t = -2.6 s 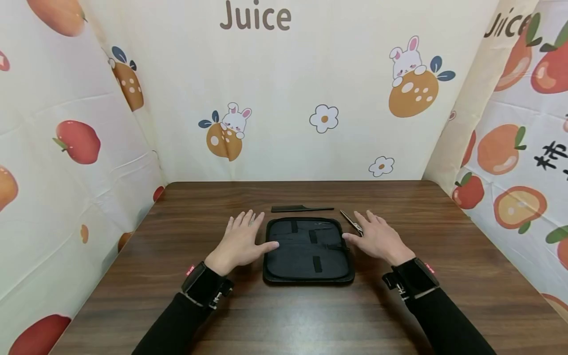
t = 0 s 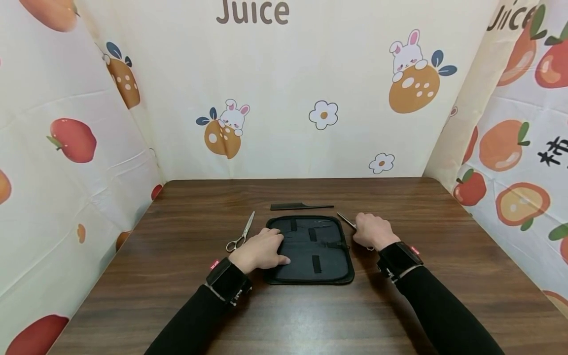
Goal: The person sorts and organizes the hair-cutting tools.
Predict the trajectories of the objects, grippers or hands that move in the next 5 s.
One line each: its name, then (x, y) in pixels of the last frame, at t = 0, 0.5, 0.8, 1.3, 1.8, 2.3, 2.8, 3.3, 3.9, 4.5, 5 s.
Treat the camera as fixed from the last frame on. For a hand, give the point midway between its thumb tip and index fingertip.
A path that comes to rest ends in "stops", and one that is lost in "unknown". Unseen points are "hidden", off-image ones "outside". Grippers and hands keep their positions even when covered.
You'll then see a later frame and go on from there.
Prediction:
silver thinning scissors: (356, 230) (355, 232) (354, 233) (349, 233) (346, 233) (340, 230) (336, 229) (331, 228) (324, 229) (317, 229) (309, 229)
left hand: (286, 251) (287, 252) (286, 253) (286, 254) (286, 254) (286, 254) (286, 251) (286, 252) (288, 248) (295, 234) (300, 230)
right hand: (362, 235) (362, 240) (360, 242) (354, 243) (352, 241) (346, 238) (340, 237) (333, 233) (326, 233) (319, 233) (313, 234)

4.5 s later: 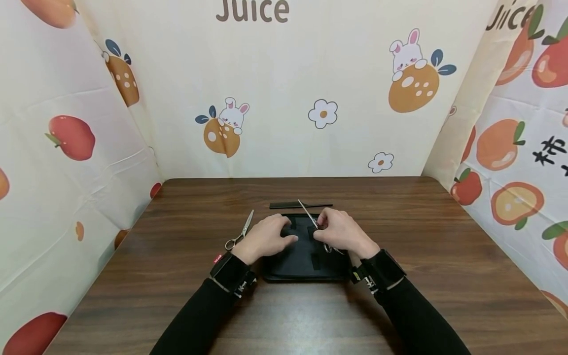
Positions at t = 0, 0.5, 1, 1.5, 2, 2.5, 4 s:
silver thinning scissors: (317, 227) (309, 228) (305, 227) (302, 226) (299, 224) (299, 224) (293, 227)
left hand: (294, 232) (300, 228) (302, 224) (299, 218) (296, 213) stops
right hand: (319, 231) (313, 232) (308, 233) (306, 233) (304, 233) (303, 231) (314, 235)

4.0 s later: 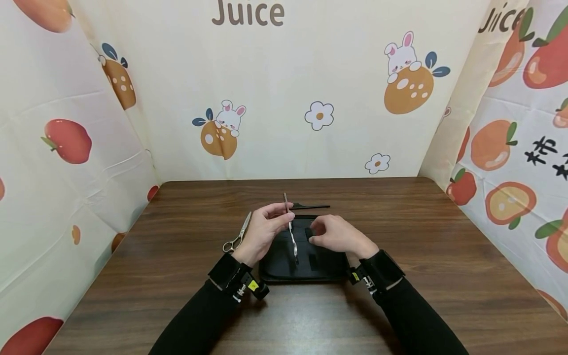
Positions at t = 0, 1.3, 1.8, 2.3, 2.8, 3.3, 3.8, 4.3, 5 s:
silver thinning scissors: (290, 228) (289, 229) (286, 228) (283, 226) (281, 227) (280, 226) (279, 226) (275, 224) (272, 224)
left hand: (293, 211) (293, 212) (292, 213) (290, 212) (289, 216) (292, 215) (291, 221) (285, 223) (279, 223)
right hand: (311, 236) (316, 254) stops

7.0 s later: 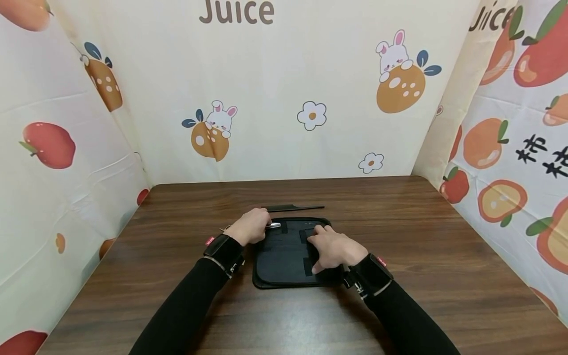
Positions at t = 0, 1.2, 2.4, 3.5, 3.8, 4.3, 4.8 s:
silver thinning scissors: (257, 228) (254, 227) (260, 225) (264, 227) (265, 227) (268, 226) (272, 226)

